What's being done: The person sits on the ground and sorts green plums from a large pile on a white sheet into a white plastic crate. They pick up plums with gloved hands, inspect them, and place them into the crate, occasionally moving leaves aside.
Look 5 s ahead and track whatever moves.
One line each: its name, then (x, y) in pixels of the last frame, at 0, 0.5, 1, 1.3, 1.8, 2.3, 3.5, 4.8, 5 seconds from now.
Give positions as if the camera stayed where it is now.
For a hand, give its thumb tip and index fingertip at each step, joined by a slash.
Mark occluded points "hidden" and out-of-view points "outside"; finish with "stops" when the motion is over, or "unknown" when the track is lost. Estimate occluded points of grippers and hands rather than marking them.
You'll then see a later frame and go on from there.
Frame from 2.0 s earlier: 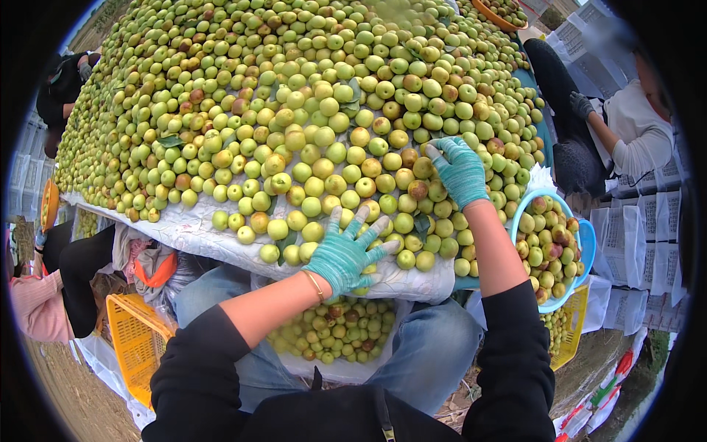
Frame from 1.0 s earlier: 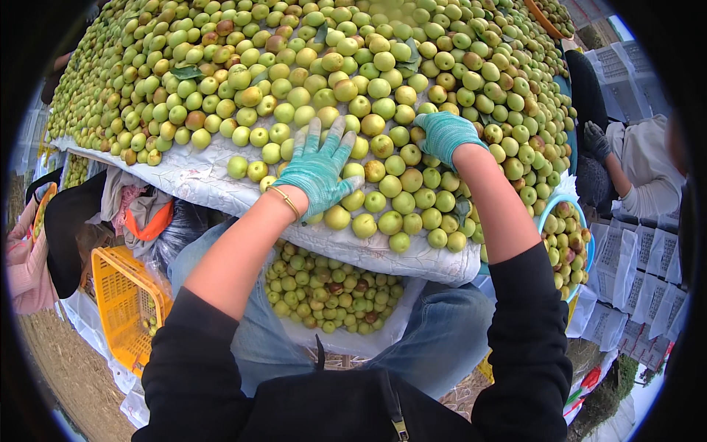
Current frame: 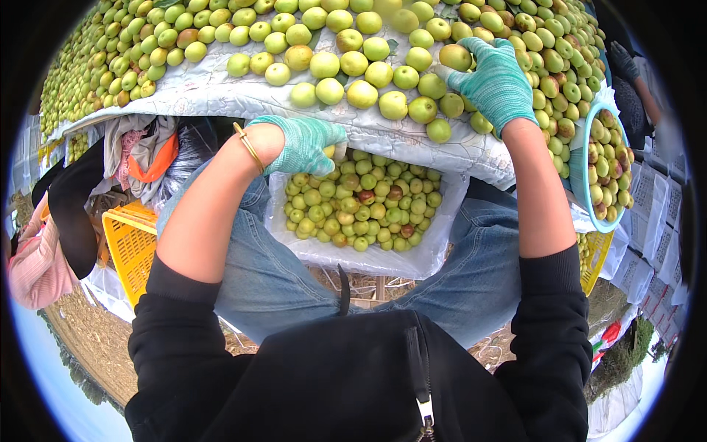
small yellow plum: hidden (420, 220) (451, 211) (465, 201) hidden hidden hidden hidden hidden
handful of green plums: hidden hidden hidden hidden hidden (435, 203) (405, 162) hidden hidden
handful of green plums: hidden hidden hidden hidden hidden (332, 92) (356, 162) hidden hidden
left hand: (329, 168)/(334, 151) (335, 220)/(345, 184) (369, 231)/(388, 214) (367, 217)/(392, 202) (338, 236)/(355, 219) (333, 127)/(337, 95) (371, 128)/(383, 137) (221, 104)/(224, 78) (275, 81)/(282, 56)
right hand: (446, 78)/(461, 49) (413, 232)/(407, 200) (436, 222)/(446, 198) (448, 210)/(458, 189) (419, 202)/(421, 182) (417, 213)/(435, 182) (398, 185)/(405, 146) (333, 60)/(338, 41) (317, 66)/(312, 55)

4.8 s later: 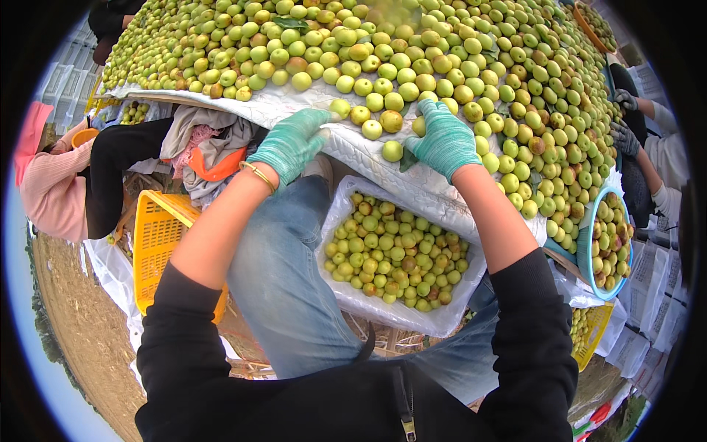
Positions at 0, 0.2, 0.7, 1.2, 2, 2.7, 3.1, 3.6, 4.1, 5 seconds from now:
handful of green plums: hidden hidden hidden hidden hidden (452, 138) (423, 132) (422, 128) (359, 248) hidden
handful of green plums: hidden hidden hidden hidden hidden (498, 141) (467, 123) (459, 149) (450, 260) hidden
left hand: (316, 136)/(324, 115) (360, 133)/(370, 114) (416, 91)/(412, 78) (423, 94)/(423, 84) (414, 210)/(419, 182) (448, 151)/(448, 132) (423, 150)/(426, 115) (421, 146)/(429, 121) (343, 270)/(357, 252) (472, 213)/(488, 189)
right hand: (415, 131)/(421, 116) (400, 132)/(397, 121) (434, 82)/(433, 77) (482, 163)/(477, 150) (476, 163)/(480, 144) (489, 166)/(485, 150) (476, 130)/(473, 113) (458, 156)/(461, 139) (446, 277)/(443, 246) (499, 212)/(507, 197)

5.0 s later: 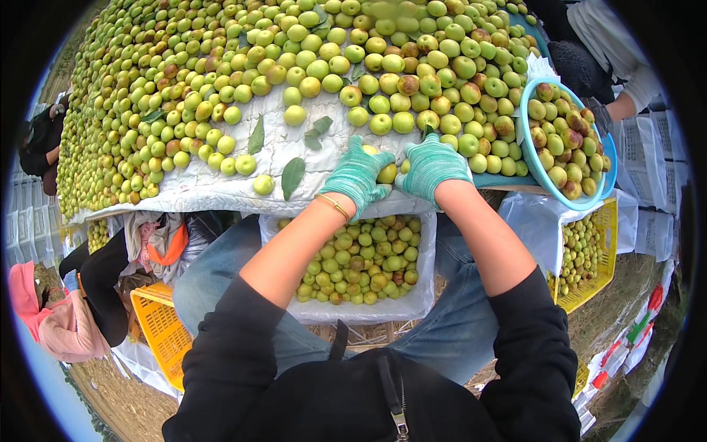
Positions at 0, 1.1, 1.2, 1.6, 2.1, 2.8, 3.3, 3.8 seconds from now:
handful of green plums: hidden hidden hidden hidden hidden hidden (340, 225) (306, 234)
handful of green plums: hidden hidden hidden hidden hidden (470, 107) (473, 113) (405, 253)
left hand: (383, 190)/(390, 158) (371, 247)/(370, 238) (391, 250)/(390, 239) (417, 259)/(410, 254) (419, 129)/(426, 114) (454, 143)/(447, 119) (348, 239)/(346, 202) (311, 243)/(304, 230)
right hand: (405, 177)/(413, 155) (454, 155)/(464, 138) (458, 153)/(470, 138) (499, 134)/(503, 131) (429, 155)/(438, 124) (456, 114)/(463, 96) (457, 123)/(446, 101) (388, 247)/(389, 236)

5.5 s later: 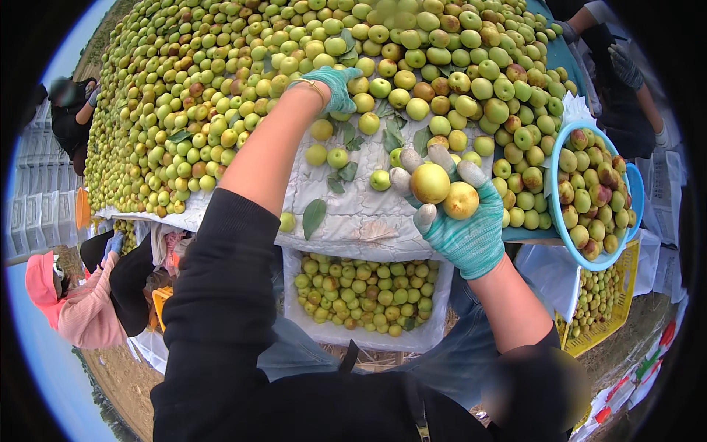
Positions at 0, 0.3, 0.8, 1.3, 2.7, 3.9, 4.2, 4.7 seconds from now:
pair of yellow-red plums: (444, 190) (418, 205) (436, 201) (425, 200) (358, 310) (413, 313) hidden hidden
yellow-green plum: (357, 85) (356, 97) (135, 292) hidden hidden hidden hidden hidden
handful of green plums: hidden hidden hidden hidden (319, 313) (307, 303) hidden hidden
left hand: (349, 108)/(357, 75) (357, 116)/(360, 86) (148, 292)/(131, 282) (300, 131)/(289, 112) (319, 303)/(342, 279) (314, 315)/(310, 295) (300, 312)/(302, 292) (336, 136)/(343, 121)
right hand: (473, 162)/(426, 146) (430, 188)/(401, 160) (439, 186)/(422, 152) (417, 161)/(406, 159) (354, 334)/(339, 296) (423, 328)/(412, 307) (427, 313)/(429, 301) (413, 287)/(423, 276)

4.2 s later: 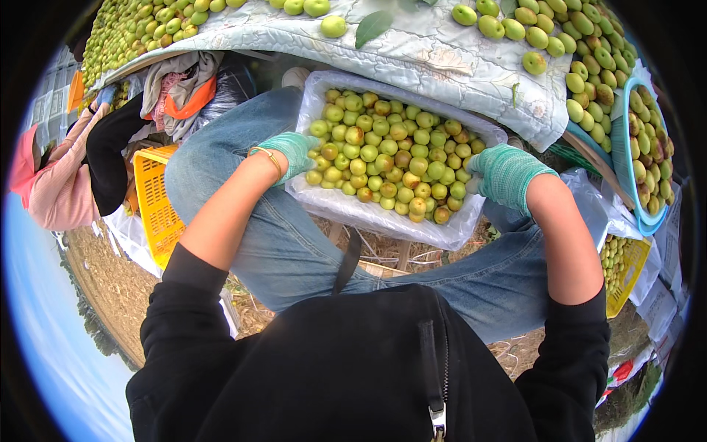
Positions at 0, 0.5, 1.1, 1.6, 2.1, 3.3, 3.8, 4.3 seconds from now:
pair of green plums: hidden hidden hidden (520, 30) (542, 49) (486, 145) (645, 249) hidden
green and brown plums: hidden hidden hidden outside outside (446, 148) (339, 117) hidden
left hand: (310, 164)/(317, 142) outside outside outside outside (447, 115)/(470, 125) (342, 117)/(344, 117) (480, 109)/(485, 83)
right hand: (478, 189)/(480, 178) (476, 143)/(486, 139) (485, 72)/(490, 81) (540, 10)/outside (559, 25)/(518, 8) (486, 172)/(491, 122) (632, 244)/(636, 236) (608, 266)/(608, 260)

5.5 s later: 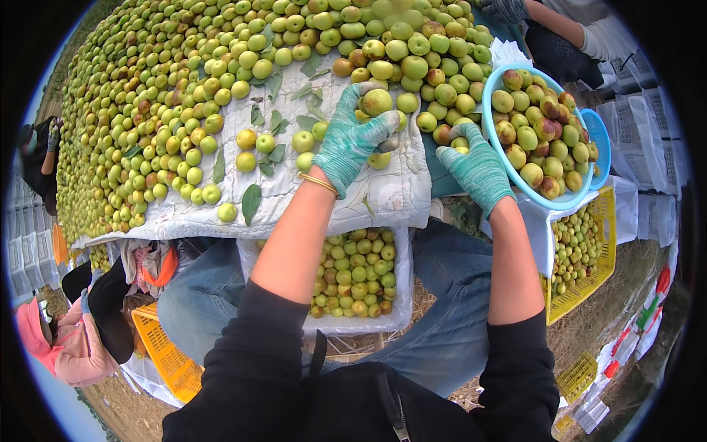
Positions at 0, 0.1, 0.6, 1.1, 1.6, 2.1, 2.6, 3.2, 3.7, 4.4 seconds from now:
handful of yellow-green plums: (377, 105) (350, 145) (345, 261) (289, 306) (258, 305) (255, 257) hidden hidden hidden hidden
handful of green plums: (460, 145) (444, 161) (396, 263) (346, 292) (322, 283) hidden hidden hidden hidden hidden
reddish-brown plum: hidden hidden hidden hidden hidden hidden hidden (263, 242) (164, 329) hidden
left hand: (395, 118)/(385, 97) (367, 120)/(362, 114) (343, 237)/(365, 226) (284, 300)/(301, 268) (247, 303)/(261, 273) (264, 266)/(254, 248) (278, 300)/(280, 288) (271, 257)/(267, 243) (155, 319)/(161, 321) (231, 139)/(234, 122)
right hand: (442, 153)/(455, 139) (431, 133)/(429, 134) (388, 238)/(363, 229) (352, 256)/(320, 272) (306, 286)/(317, 275) (349, 254)/(354, 246) (301, 294)/(295, 286) (309, 287)/(324, 271) (297, 294)/(291, 246) (307, 212)/(307, 190)

